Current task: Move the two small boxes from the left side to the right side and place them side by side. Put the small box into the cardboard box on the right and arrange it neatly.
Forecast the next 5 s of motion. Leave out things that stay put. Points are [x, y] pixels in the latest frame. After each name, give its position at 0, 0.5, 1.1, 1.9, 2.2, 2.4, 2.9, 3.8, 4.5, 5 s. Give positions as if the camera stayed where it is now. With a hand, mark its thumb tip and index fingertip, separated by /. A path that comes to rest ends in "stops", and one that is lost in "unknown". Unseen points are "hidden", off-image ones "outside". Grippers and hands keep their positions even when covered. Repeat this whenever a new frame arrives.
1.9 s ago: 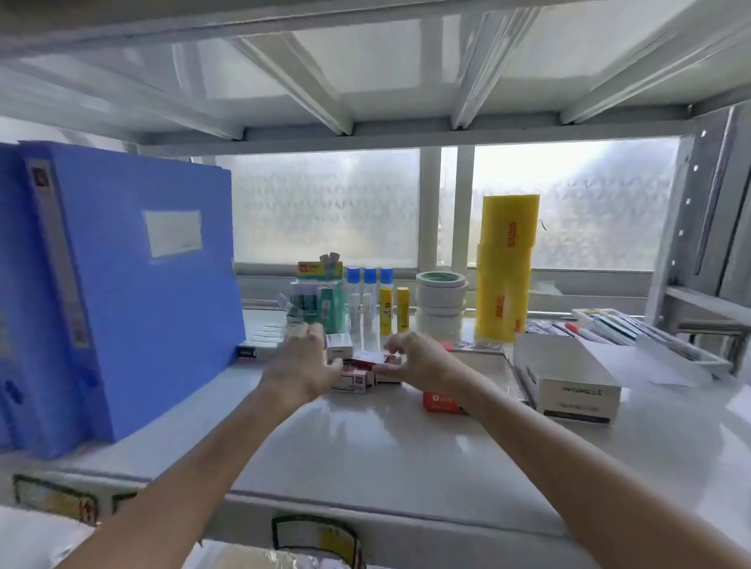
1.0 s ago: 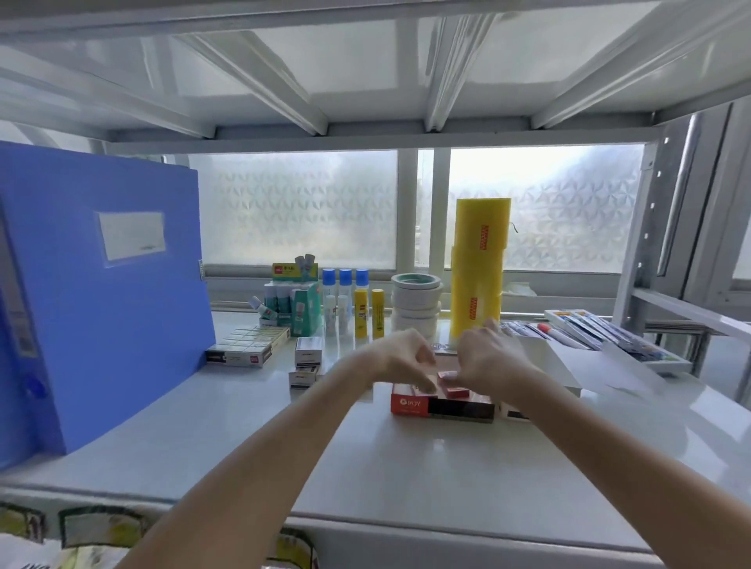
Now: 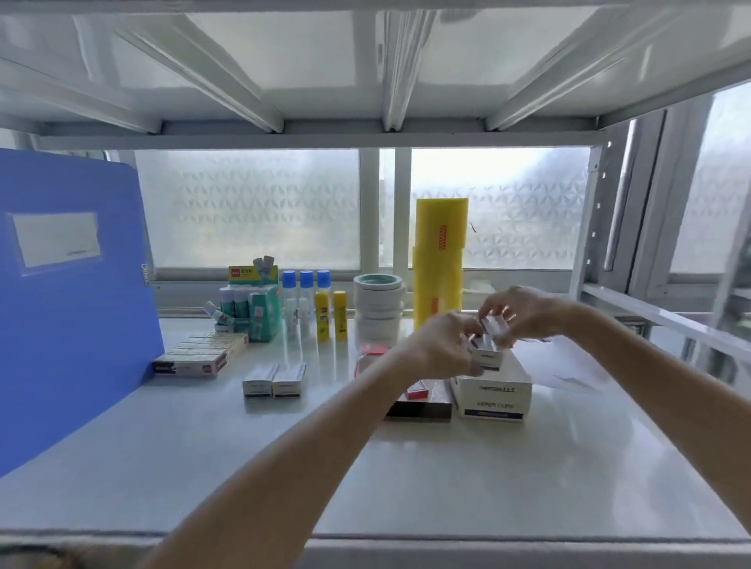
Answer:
small red staple box: [417, 391] [417, 391] [417, 391] [417, 391] [409, 385] [404, 381] [402, 380] [423, 381] stops
small white paper clip box: [485, 354] [497, 370] [497, 370] [497, 370] hidden hidden hidden hidden hidden hidden
small white paper clip box: [259, 380] [259, 380] [302, 358] hidden hidden hidden hidden [480, 348] [465, 351] [470, 366]
small white paper clip box: [289, 379] [289, 379] [350, 338] [491, 359] hidden hidden hidden [496, 348] [503, 361] [504, 369]
left hand: [480, 369]/[479, 338] [304, 362]/[308, 336] [313, 365]/[299, 341] [390, 367]/[383, 363] [388, 395]/[387, 373] [393, 394]/[393, 375] [392, 394]/[394, 368] [494, 366]/[474, 353] [459, 363]/[460, 332] [466, 371]/[458, 356]
right hand: [495, 347]/[478, 321] [445, 333]/[434, 320] [344, 361]/[346, 329] [443, 349]/[434, 333] [410, 394]/[397, 366] [400, 394]/[393, 369] [395, 394]/[391, 371] [488, 362]/[475, 341] [493, 360]/[487, 345] [491, 361]/[483, 354]

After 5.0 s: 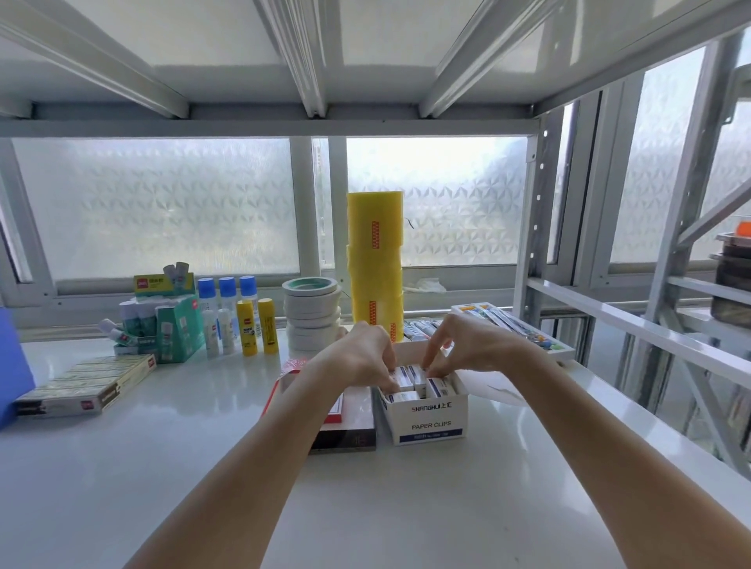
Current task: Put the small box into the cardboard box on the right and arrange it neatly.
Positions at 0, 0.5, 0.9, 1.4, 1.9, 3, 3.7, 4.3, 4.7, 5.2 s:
small white paper clip box: [405, 378] [405, 378] [410, 381] [413, 381] hidden [397, 368] [396, 356] [388, 347] [383, 341] [384, 358]
small white paper clip box: [437, 382] [436, 386] [430, 380] [438, 384] [419, 364] [422, 370] [425, 365] [421, 362] [414, 363] [420, 368]
left hand: [400, 384]/[394, 367] [400, 383]/[398, 366] [419, 381]/[411, 370] [406, 400]/[409, 390] [409, 399]/[412, 391] [424, 335]/[391, 354] [409, 379]/[397, 339] [405, 367]/[391, 327] [404, 363]/[386, 325] [406, 373]/[393, 337]
right hand: [426, 372]/[418, 364] [423, 375]/[417, 367] [434, 386]/[423, 364] [436, 398]/[423, 377] [413, 379]/[400, 337] [404, 358]/[397, 331] [425, 353]/[416, 332] [407, 378]/[405, 339] [400, 376]/[406, 343] [417, 387]/[400, 359]

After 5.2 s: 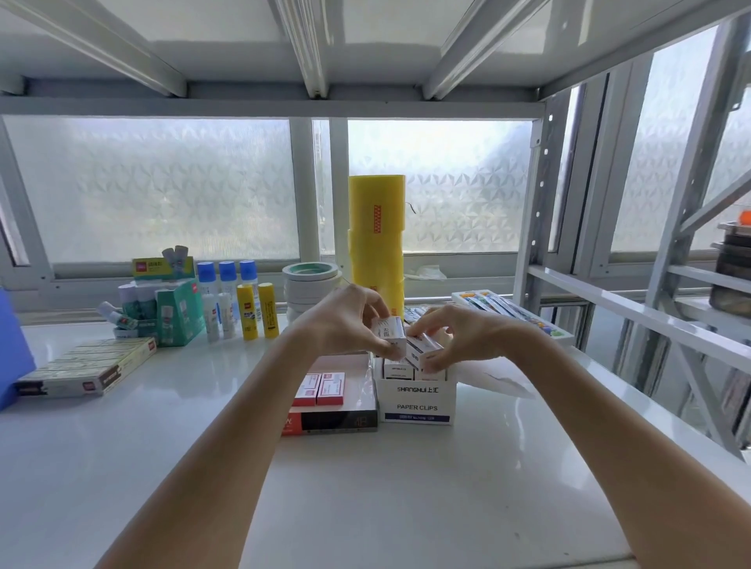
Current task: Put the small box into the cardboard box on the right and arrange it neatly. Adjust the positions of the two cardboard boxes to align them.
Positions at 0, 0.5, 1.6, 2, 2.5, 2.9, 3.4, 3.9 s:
small white paper clip box: [391, 336] [402, 363] [406, 365] [408, 366] [410, 362] [359, 366] stops
small white paper clip box: [424, 350] [431, 357] [428, 366] [430, 365] [435, 362] [395, 364] stops
red and black cardboard tray: [329, 395] [329, 395] [329, 395] [329, 395] [329, 395] [329, 395] [309, 395] [305, 396]
white cardboard paper clips carton: [415, 386] [415, 386] [415, 386] [415, 386] [415, 386] [415, 386] [393, 382] [387, 382]
left hand: [408, 356]/[395, 321] [411, 376]/[403, 354] [395, 380]/[404, 352] [397, 378]/[399, 361] [416, 365]/[403, 331] [277, 346]/[268, 369] [263, 370]/[269, 379] [260, 372]/[266, 384]
right hand: [419, 370]/[402, 343] [427, 370]/[417, 344] [437, 381]/[415, 356] [430, 384]/[411, 356] [427, 377]/[414, 346] [437, 347]/[463, 364] [423, 351]/[425, 368] [416, 349]/[416, 364]

